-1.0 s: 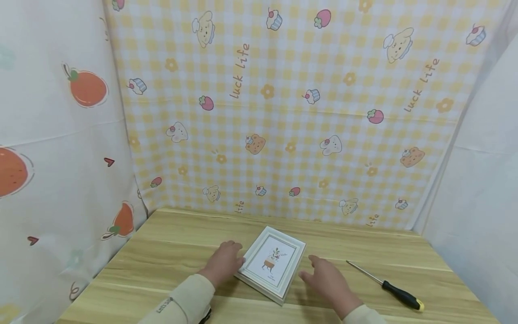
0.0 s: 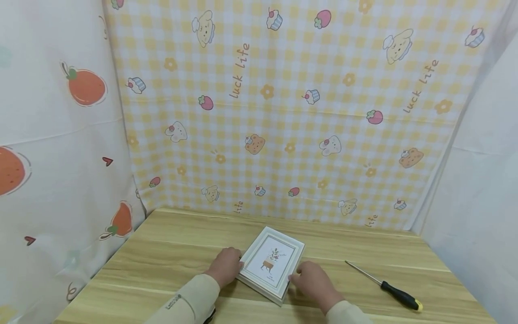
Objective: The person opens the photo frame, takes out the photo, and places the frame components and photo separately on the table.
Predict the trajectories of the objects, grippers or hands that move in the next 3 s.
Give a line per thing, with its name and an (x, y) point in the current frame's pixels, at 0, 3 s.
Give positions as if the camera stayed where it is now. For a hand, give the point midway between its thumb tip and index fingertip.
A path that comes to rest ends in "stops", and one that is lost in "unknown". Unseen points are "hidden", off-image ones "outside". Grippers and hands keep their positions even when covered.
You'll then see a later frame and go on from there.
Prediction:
left hand: (237, 267) (249, 268)
right hand: (291, 282) (304, 274)

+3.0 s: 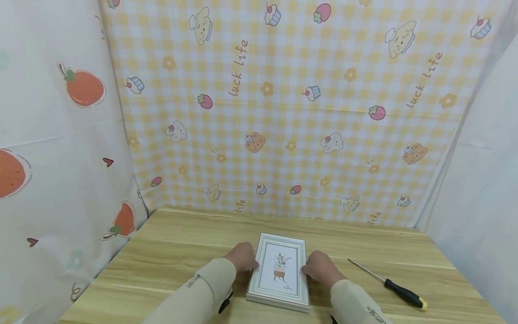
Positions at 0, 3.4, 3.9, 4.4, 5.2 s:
right hand: (306, 273) (316, 278) (317, 276) (310, 274) (306, 268)

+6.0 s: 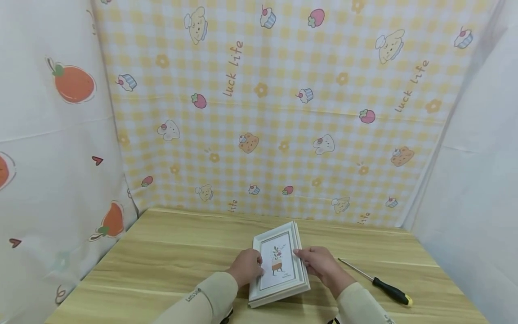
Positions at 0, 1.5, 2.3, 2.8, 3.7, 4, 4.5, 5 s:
white photo frame: (278, 264) (277, 260) (282, 261) (287, 262) stops
left hand: (259, 272) (274, 266) (279, 265) (282, 267) (284, 248) (282, 243) stops
right hand: (292, 257) (290, 246) (288, 244) (290, 245) (290, 245) (289, 245) (290, 245) (292, 253)

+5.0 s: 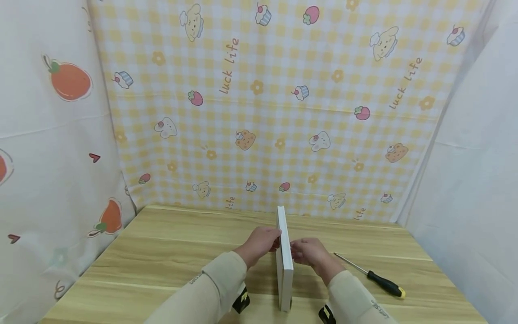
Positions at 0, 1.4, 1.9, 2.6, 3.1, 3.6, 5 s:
white photo frame: (285, 258) (279, 262) (276, 263) (273, 266) (274, 271) (274, 276) (274, 278)
left hand: (279, 238) (265, 241) (256, 243) (248, 250) (245, 260) (243, 269) (248, 285)
right hand: (288, 248) (290, 268) (291, 269) (291, 272) (294, 274) (295, 277) (297, 287)

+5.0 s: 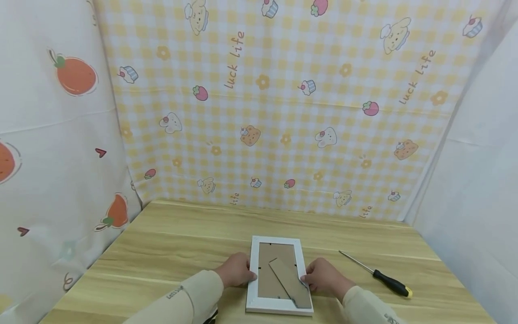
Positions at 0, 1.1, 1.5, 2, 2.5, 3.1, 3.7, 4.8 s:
left hand: (252, 281) (254, 277) (261, 262) (273, 270) (288, 281) (297, 292) (304, 301) (307, 304)
right hand: (302, 284) (307, 278) (320, 264) (335, 261) (348, 266) (365, 270) (376, 274) (377, 281)

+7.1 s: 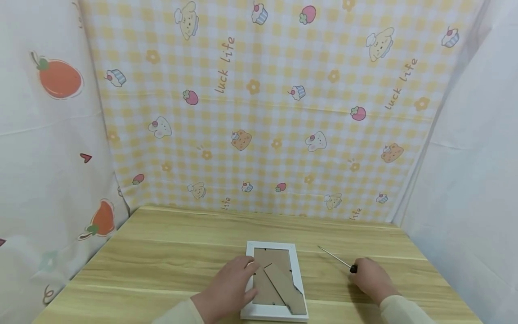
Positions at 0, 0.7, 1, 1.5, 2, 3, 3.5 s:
screwdriver with black and yellow handle: (355, 268) (341, 266) (338, 268) (333, 272) (324, 275) (312, 280) (305, 280)
left hand: (255, 281) (246, 275) (244, 272) (243, 267) (241, 273) (244, 277) (245, 280)
right hand: (352, 277) (338, 274) (336, 276) (330, 279) (321, 282) (310, 287) (304, 287)

